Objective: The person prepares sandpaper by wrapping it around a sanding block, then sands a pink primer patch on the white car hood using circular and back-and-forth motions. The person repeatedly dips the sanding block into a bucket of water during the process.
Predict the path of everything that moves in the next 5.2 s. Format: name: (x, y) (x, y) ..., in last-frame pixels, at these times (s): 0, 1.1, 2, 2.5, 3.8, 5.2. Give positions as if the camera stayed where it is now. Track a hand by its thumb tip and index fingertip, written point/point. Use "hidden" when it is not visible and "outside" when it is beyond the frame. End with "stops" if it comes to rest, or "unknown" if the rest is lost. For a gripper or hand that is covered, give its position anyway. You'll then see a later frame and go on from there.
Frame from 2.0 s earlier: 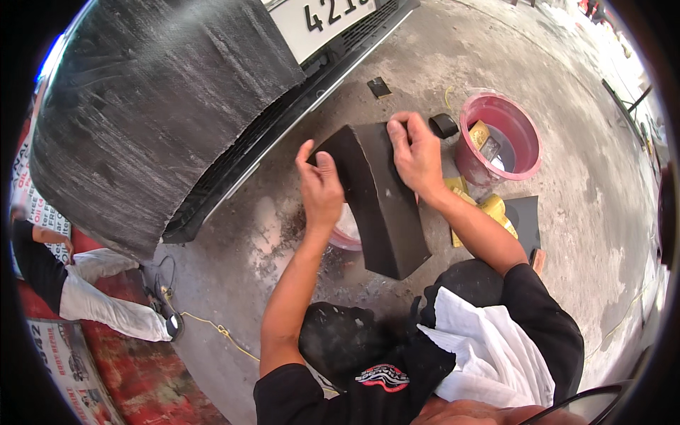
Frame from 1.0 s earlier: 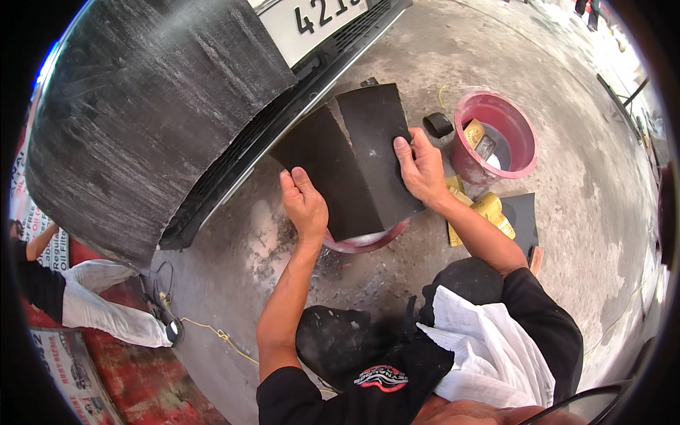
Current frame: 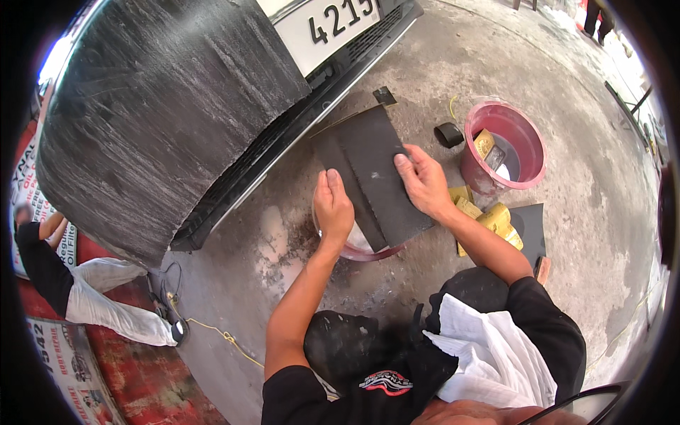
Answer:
black sandpaper sheets with yellow printed backing: (372, 175) (355, 155) (348, 209) (344, 193) (350, 225) (336, 200)
small yellow sandpaper piece: hidden hidden (462, 214) (460, 199) hidden hidden
left hand: (330, 168)/(336, 182) (381, 174)/(375, 165) (336, 191)/(339, 185) (332, 187)/(339, 181) (280, 179)/(303, 153) (316, 178)/(325, 164)
right hand: (403, 152)/(399, 151) (385, 224)/(371, 196) (468, 237)/(473, 220) (457, 222)/(474, 187) (358, 228)/(345, 214) (361, 208)/(359, 169)

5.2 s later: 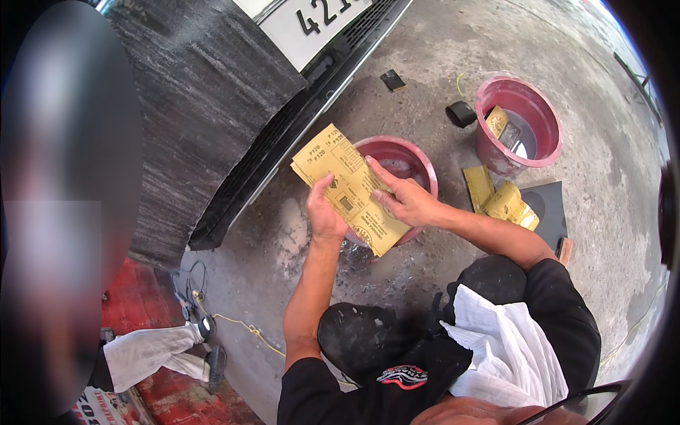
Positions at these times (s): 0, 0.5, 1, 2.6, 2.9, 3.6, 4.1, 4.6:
black sandpaper sheets with yellow printed backing: (351, 189) (326, 199) (352, 182) (328, 223) (310, 216) (311, 200) (301, 175) (295, 180)
reddish-brown wooden sanding block: (565, 252) (565, 252) (560, 277) (309, 195) (297, 199) (305, 198) (289, 206) (289, 212)
left hand: (328, 169)/(337, 154) (291, 177)/(306, 163) (328, 173)/(339, 162) (249, 187)/(286, 138) (245, 189)/(269, 148) (242, 202)/(248, 163) (241, 206)/(255, 165) (240, 190)/(256, 166)
right hand: (376, 196)/(372, 156) (496, 195)/(496, 184) (556, 271)/(569, 243) (379, 235)/(356, 181) (374, 229)/(358, 175) (383, 224)/(361, 174) (361, 233)/(343, 183) (350, 231)/(335, 166)

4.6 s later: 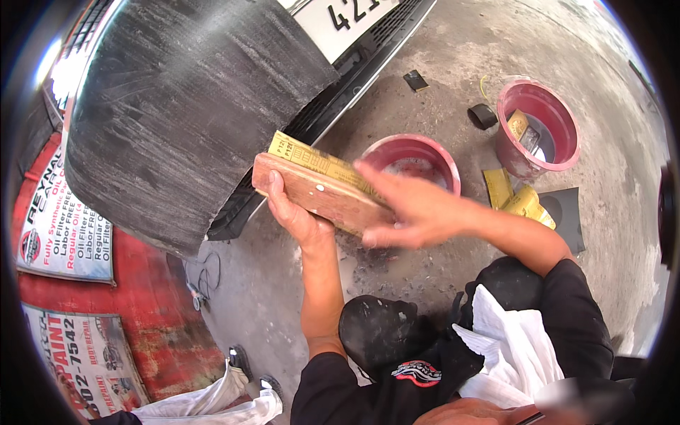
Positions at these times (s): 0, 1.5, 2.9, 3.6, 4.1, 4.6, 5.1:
black sandpaper sheets with yellow printed backing: (322, 170) (335, 196) (390, 191) (398, 260) (407, 237) (406, 246) (399, 258)
reddish-brown wooden sanding block: (322, 197) (345, 183) (433, 152) stops
left hand: (266, 178)/(282, 156) (290, 171)/(288, 152) (297, 190)/(296, 171) (392, 244)/(403, 231) (343, 238)/(348, 227) (347, 254)/(348, 231) (338, 267)/(339, 252)
right hand: (375, 223)/(363, 158) (386, 229)/(383, 181) (437, 167)/(425, 162) (431, 225)/(413, 224) (443, 194)/(429, 192) (443, 197)/(429, 193) (442, 208)/(428, 206)

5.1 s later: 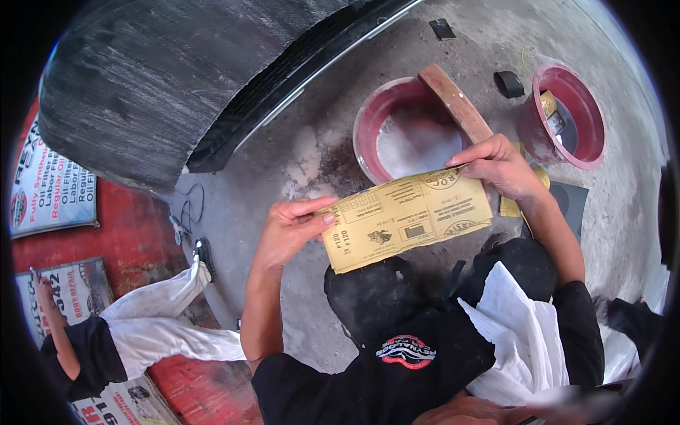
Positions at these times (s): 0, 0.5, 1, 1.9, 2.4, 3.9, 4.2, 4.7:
black sandpaper sheets with yellow printed backing: (406, 217) (399, 227) (415, 236) (412, 219) (422, 215) (433, 193) (432, 180) (419, 204)
left hand: (333, 217)/(336, 199) (376, 206)/(383, 176) (398, 214)/(405, 197) (414, 204)/(402, 197) (417, 203)/(409, 196) (432, 168)/(429, 162) (410, 176)/(401, 153) (418, 196)/(410, 180)
right hand: (463, 170)/(448, 164) (448, 175)/(429, 177) (442, 203)/(422, 195) (438, 200)/(431, 184) (439, 201)/(434, 187) (460, 130)/(455, 141) (461, 129)/(459, 139) (437, 184)/(428, 167)

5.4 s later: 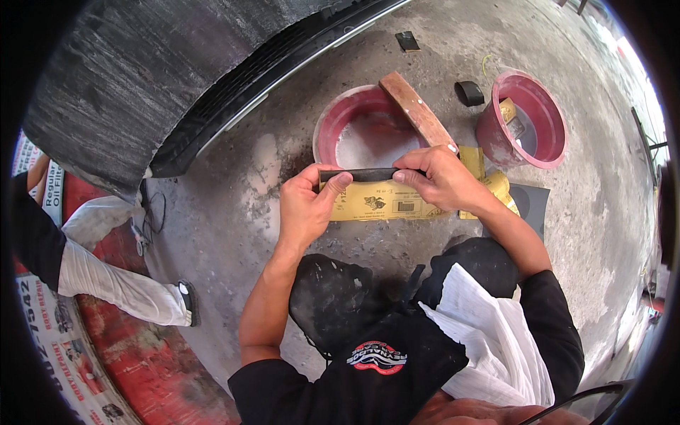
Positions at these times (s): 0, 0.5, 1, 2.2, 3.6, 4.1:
black sandpaper sheets with yellow printed backing: (388, 198) (382, 197) (379, 194) (340, 144) (388, 120) (376, 118)
reddish-brown wooden sanding block: (419, 112) (419, 112) (419, 112) (416, 113) (398, 111) (382, 108)
left hand: (349, 174)/(343, 172) (366, 174)/(360, 171) (348, 167)/(344, 162) (325, 137)/(330, 130) (380, 110)/(401, 102) (371, 113)/(379, 100)
right hand: (397, 178)/(396, 172) (383, 178)/(384, 175) (396, 182)/(394, 180) (414, 119)/(422, 97) (395, 137)/(407, 101) (396, 150)/(400, 115)

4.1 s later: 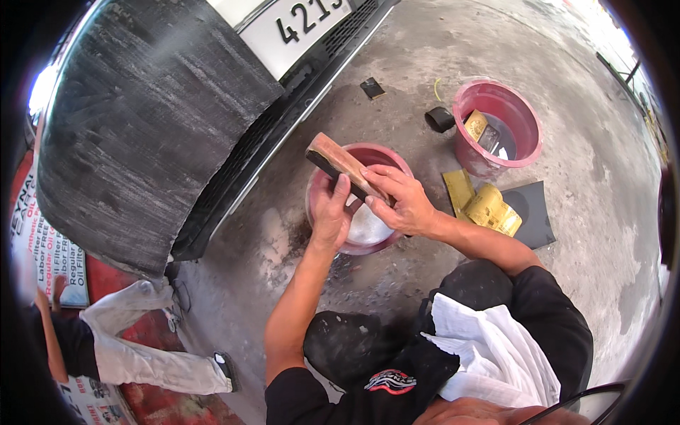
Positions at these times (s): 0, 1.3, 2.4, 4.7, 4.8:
black sandpaper sheets with yellow printed backing: (346, 181) (316, 205) (309, 192) (366, 242) (371, 252)
reddish-brown wooden sanding block: (351, 170) (321, 196) (386, 158) (386, 164) (386, 164)
left hand: (339, 179)/(348, 162) (302, 177)/(272, 161) (277, 179)/(294, 150) (299, 261)/(306, 250) (303, 246)/(326, 253)
right hand: (371, 203)/(365, 172) (349, 242)/(340, 197) (398, 185)/(396, 159) (409, 204)/(391, 202) (411, 213)/(389, 213)

